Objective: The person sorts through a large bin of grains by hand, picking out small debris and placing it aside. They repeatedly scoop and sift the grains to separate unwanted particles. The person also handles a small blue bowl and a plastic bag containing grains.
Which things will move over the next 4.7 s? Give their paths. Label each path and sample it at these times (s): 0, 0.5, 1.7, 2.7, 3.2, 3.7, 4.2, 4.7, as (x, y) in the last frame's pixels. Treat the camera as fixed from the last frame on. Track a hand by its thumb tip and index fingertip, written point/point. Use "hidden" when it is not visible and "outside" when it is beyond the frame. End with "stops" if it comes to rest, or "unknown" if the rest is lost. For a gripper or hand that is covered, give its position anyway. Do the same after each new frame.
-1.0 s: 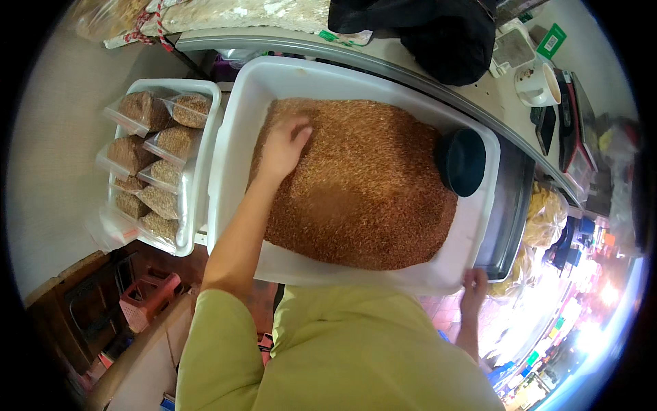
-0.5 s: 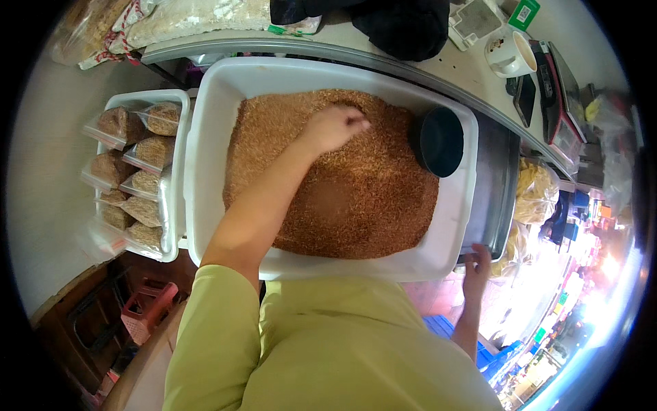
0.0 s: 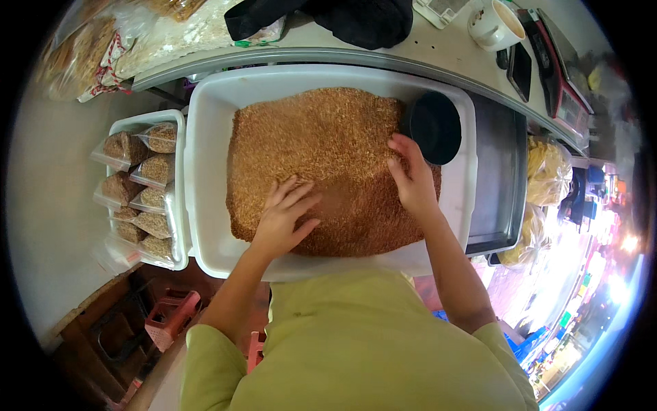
dark teal plastic scoop bowl: (432, 128) (432, 128) (432, 128) (432, 128) (432, 128) (432, 128) (342, 137) (241, 227)
left hand: (313, 217)/(317, 195) (261, 190)/(254, 180) (260, 190)/(253, 182) (258, 188)/(252, 181) (258, 186)/(253, 180) (260, 185)/(255, 177) (272, 204)/(254, 179) (199, 232)/(179, 202)
right hand: (393, 161)/(396, 142) (368, 137)/(370, 119) (322, 152)/(317, 149) (352, 108)/(367, 106) (338, 201)/(335, 173) (440, 164)/(440, 164) (373, 175)/(383, 153) (434, 130)/(431, 120)

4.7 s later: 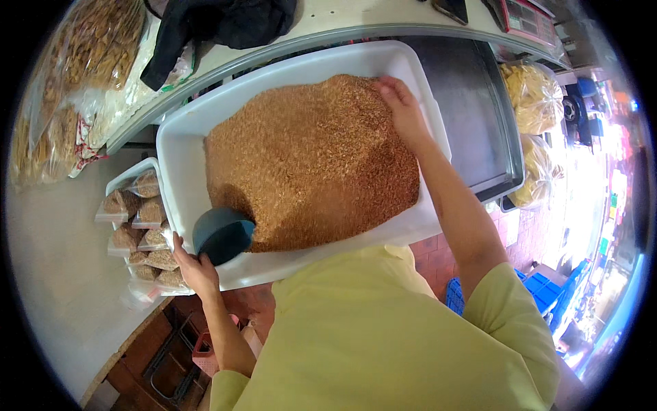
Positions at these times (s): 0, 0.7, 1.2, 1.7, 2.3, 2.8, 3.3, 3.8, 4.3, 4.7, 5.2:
left hand: (197, 255)/(172, 234) (185, 253)/(171, 246) (184, 253)/(172, 246) (184, 252)/(173, 244) (185, 254)/(173, 248) (184, 253)/(173, 246) (187, 249)/(173, 243) (187, 251)/(174, 245) (185, 251)/(173, 244) (184, 252)/(173, 245) (259, 230)/(240, 205)
right hand: (378, 90)/(374, 82) (361, 90)/(356, 100) (301, 155)/(297, 142) (390, 117)/(389, 108) (361, 88)/(361, 82) (335, 151)/(333, 145) (358, 86)/(360, 84) (319, 121)/(321, 118) (350, 175)/(348, 166) (396, 141)/(395, 140) (412, 183)/(403, 175)

